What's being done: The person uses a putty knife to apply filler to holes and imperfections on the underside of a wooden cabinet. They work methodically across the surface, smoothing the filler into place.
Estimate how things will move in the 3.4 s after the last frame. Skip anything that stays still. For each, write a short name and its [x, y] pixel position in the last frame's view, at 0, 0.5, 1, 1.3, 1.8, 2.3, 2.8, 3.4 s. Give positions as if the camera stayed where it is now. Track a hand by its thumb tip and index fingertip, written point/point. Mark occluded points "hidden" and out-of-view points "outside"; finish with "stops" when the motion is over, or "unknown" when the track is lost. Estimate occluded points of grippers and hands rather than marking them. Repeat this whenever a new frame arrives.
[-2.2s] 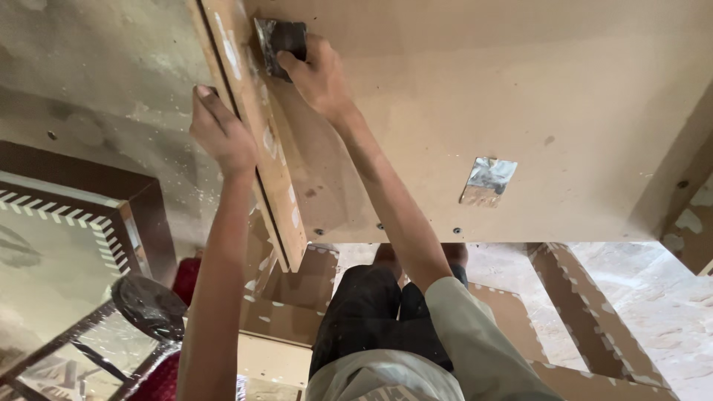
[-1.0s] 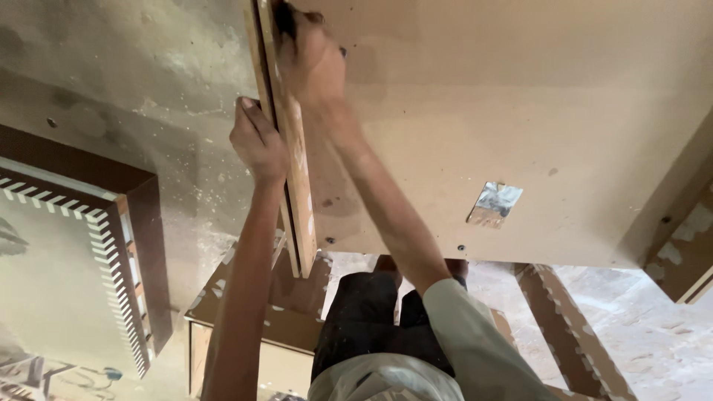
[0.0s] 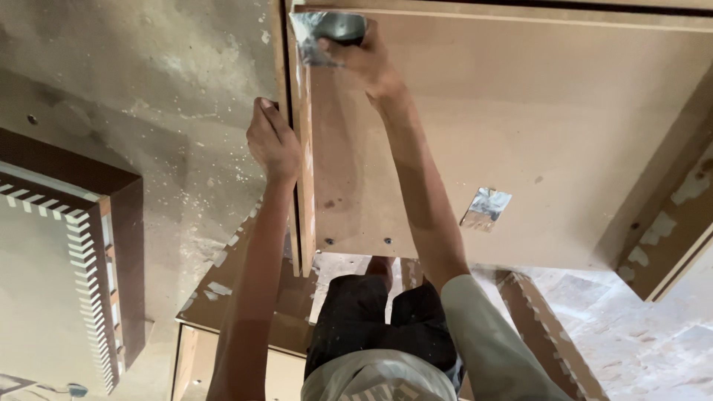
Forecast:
dark metal putty knife: [328, 36] [302, 62] [329, 114] [388, 110] [389, 54] [397, 60] [393, 69] [407, 57]
left hand: [260, 110]/[273, 118] [250, 123]/[263, 129] [243, 115]/[260, 129] [242, 115]/[255, 124] [244, 110]/[255, 121] [247, 111]/[262, 126] stops
right hand: [313, 48]/[321, 41] [300, 60]/[296, 56] [333, 111]/[328, 106] [397, 112]/[394, 108] [398, 53]/[394, 44] [411, 49]/[412, 31] [404, 70]/[406, 52] [424, 47]/[420, 31]

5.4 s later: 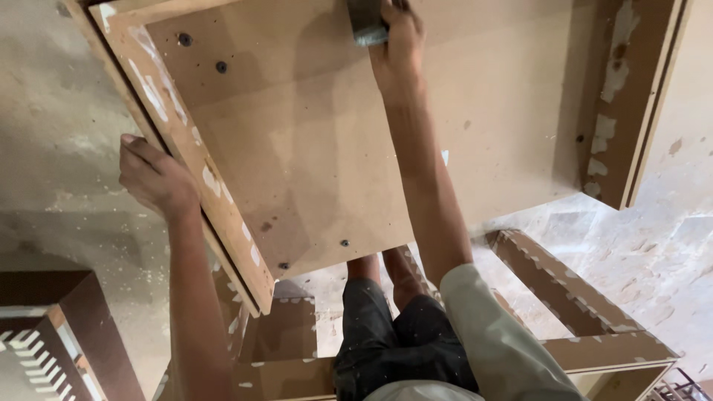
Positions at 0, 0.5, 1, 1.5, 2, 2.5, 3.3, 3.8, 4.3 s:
dark metal putty knife: hidden [374, 24] [360, 6] [372, 7] [403, 16] [411, 7] [433, 5] outside [466, 1]

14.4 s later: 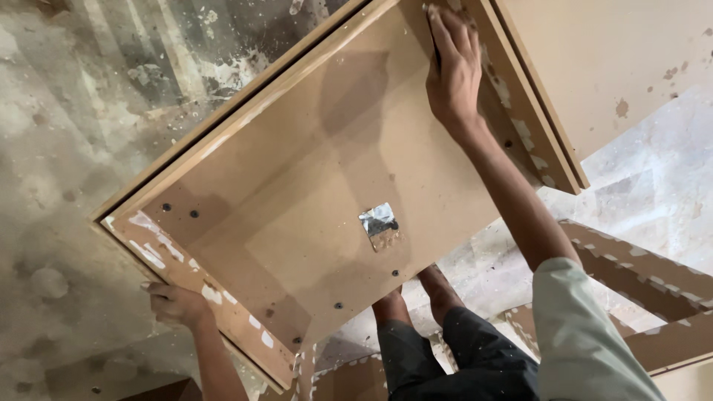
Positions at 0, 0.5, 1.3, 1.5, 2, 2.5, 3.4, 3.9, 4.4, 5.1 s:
dark metal putty knife: [435, 39] [429, 9] [404, 25] outside [368, 56] [433, 203] [396, 211] [396, 214] [402, 209] [319, 191]
left hand: [145, 284]/[172, 287] [150, 279]/[179, 280] [152, 278]/[182, 278] [156, 278]/[176, 276] [154, 278]/[175, 277] [149, 276]/[165, 261] [159, 272]/[177, 274] [162, 268]/[179, 274] unknown
right hand: [442, 49]/[433, 12] [433, 27]/outside [425, 33]/outside outside [369, 64]/[370, 49] [430, 209]/[432, 198] [400, 219]/[383, 211] [403, 224]/[380, 217] [417, 217]/[382, 215] [320, 192]/[316, 177]

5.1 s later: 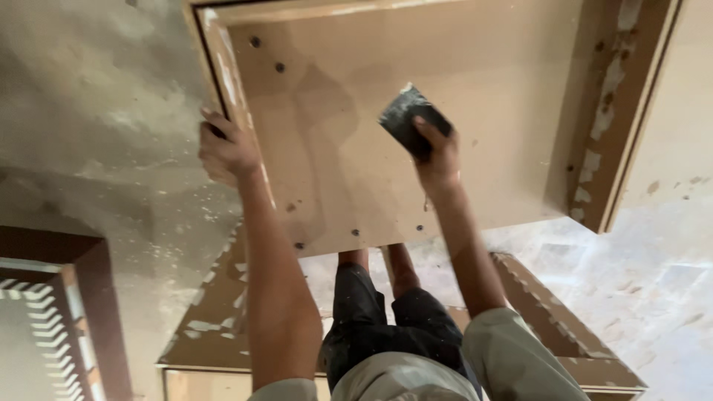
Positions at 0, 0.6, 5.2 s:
dark metal putty knife: [414, 120] [314, 67] hidden
left hand: [203, 105]/[223, 121] [211, 114]/[223, 120] [229, 103]/[233, 105]
right hand: [418, 121]/[417, 106] [318, 43]/[314, 44] unknown

